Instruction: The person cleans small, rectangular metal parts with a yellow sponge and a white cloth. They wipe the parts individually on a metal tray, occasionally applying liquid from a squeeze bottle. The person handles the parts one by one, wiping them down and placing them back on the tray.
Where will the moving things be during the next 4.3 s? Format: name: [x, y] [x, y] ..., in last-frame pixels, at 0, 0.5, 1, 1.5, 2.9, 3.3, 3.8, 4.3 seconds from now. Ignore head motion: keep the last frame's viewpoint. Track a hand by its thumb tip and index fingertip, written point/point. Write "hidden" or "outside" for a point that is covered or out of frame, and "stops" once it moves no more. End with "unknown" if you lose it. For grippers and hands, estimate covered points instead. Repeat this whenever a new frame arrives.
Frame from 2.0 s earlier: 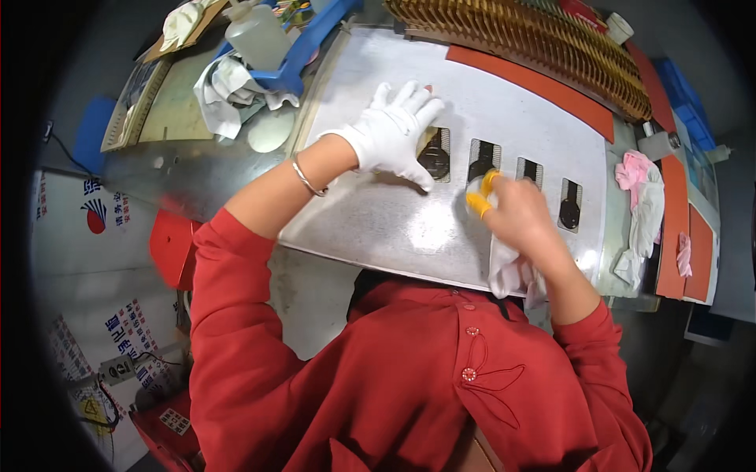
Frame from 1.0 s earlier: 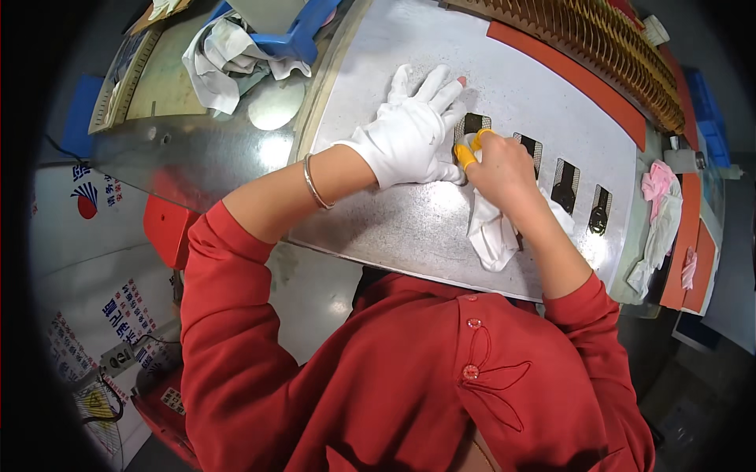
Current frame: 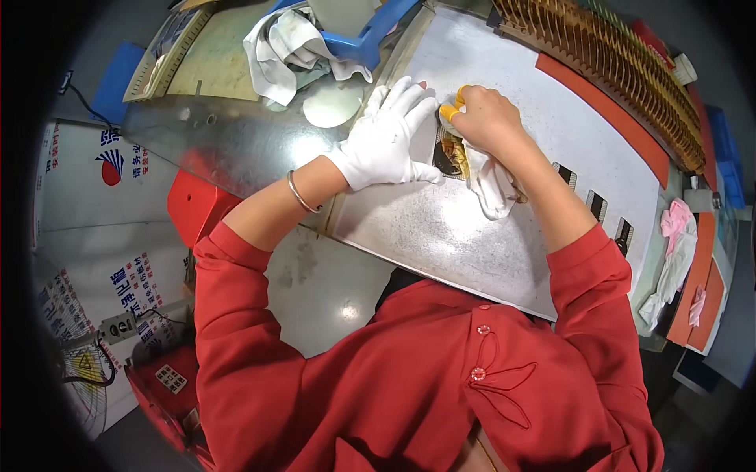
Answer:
rectangular gold metal plate: [514, 165] [514, 165] [514, 165] [514, 165] [514, 165] [514, 168] outside hidden
white wiping cloth: [490, 183] [487, 228] [517, 249] [573, 336] [597, 334] [597, 327] [592, 334] [599, 340]
left hand: [434, 171]/[436, 97] [434, 173]/[441, 112] [413, 195]/[438, 106] [455, 184]/[464, 114] [552, 130]/[579, 76] [502, 192]/[525, 130] [577, 13]/outside [575, 22]/outside
right hand: [452, 115]/[465, 111] [441, 156]/[458, 155] [435, 199]/[448, 197] [579, 290]/[582, 288] [639, 307]/[637, 303] [640, 298]/[637, 295] [632, 303]/[630, 304] [636, 308]/[629, 311]

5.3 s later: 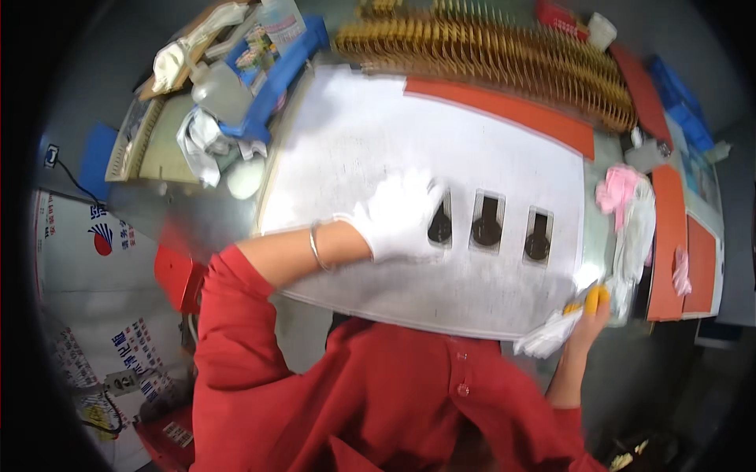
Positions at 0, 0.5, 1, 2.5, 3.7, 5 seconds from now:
rectangular gold metal plate: [537, 236] [537, 236] [537, 236] [537, 236] [539, 246] [414, 128]
left hand: [434, 245]/[443, 187] [421, 20]/outside [425, 1]/outside [419, 29]/outside [530, 263]/[539, 217] [409, 163]/[422, 85]

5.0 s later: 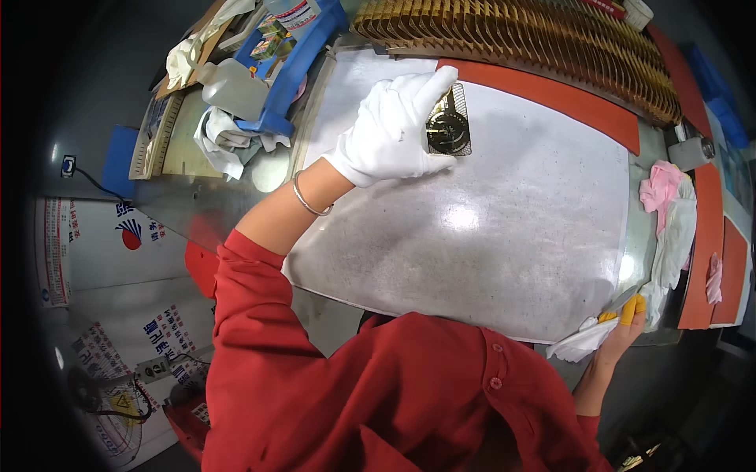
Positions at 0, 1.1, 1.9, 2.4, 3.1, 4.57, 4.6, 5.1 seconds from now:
rectangular gold metal plate: hidden hidden hidden hidden hidden [504, 211] [489, 218] [469, 203]
left hand: [443, 158]/[455, 73] [437, 4]/outside [385, 10]/outside [420, 8]/outside outside [476, 240]/[516, 173] [471, 240]/[512, 174] [418, 239]/[460, 154]

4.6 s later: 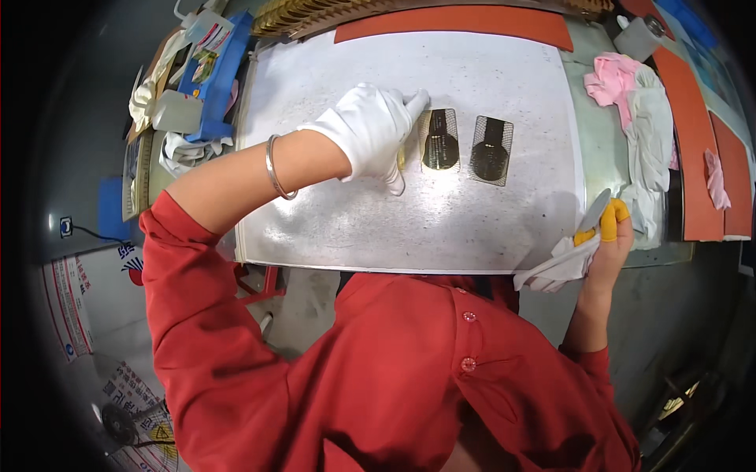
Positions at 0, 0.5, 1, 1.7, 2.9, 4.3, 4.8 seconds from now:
rectangular gold metal plate: [404, 151] [377, 143] stops
rectangular gold metal plate: hidden hidden [291, 178] [278, 167] stops
white wiping cloth: [558, 265] [562, 265] [573, 264] [589, 262] [569, 263] [557, 266] [558, 266]
thin round grey disc: [595, 210] [596, 209] [603, 208] [615, 206] [603, 205] [594, 209] [590, 207]
left hand: [392, 177]/[415, 101] [342, 191]/[357, 100] [306, 199]/[294, 121] [235, 115]/[284, 110] [381, 95]/[383, 76] [497, 65]/[497, 71] [492, 83]/[496, 75]
right hand: [605, 209]/[601, 199] [609, 203]/[603, 197] [613, 206]/[610, 197] [627, 207]/[627, 195] [613, 206]/[610, 196] [606, 206]/[601, 200] [599, 204]/[595, 197]

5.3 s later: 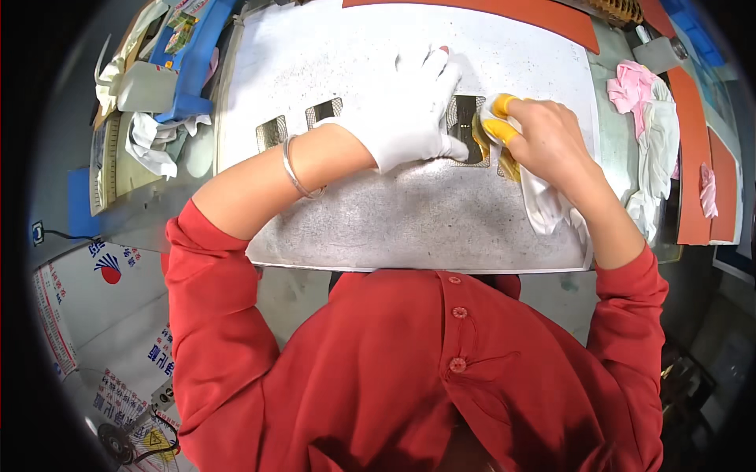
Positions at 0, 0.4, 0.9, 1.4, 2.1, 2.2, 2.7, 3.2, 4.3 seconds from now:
white wiping cloth: [543, 201] [535, 188] [527, 184] [524, 185] [581, 256] [580, 276] [575, 267] [599, 257] [622, 200]
thin round grey disc: [493, 111] hidden hidden hidden [573, 189] [573, 215] [566, 214] [607, 202] [627, 89]
left hand: [456, 142]/[457, 65] [466, 148]/[455, 71] [463, 146]/[449, 73] [461, 144]/[451, 85] [514, 104]/[488, 70] [565, 99]/[534, 79] [560, 108]/[519, 77] [540, 64]/[523, 50] [530, 170]/[531, 116]
right hand: [500, 124]/[503, 114] [492, 119]/[488, 111] [494, 114]/[489, 104] [488, 115]/[489, 107] [574, 187]/[574, 187] [575, 212]/[575, 213] [574, 214]/[574, 216] [608, 198]/[609, 202] [661, 83]/[624, 62]

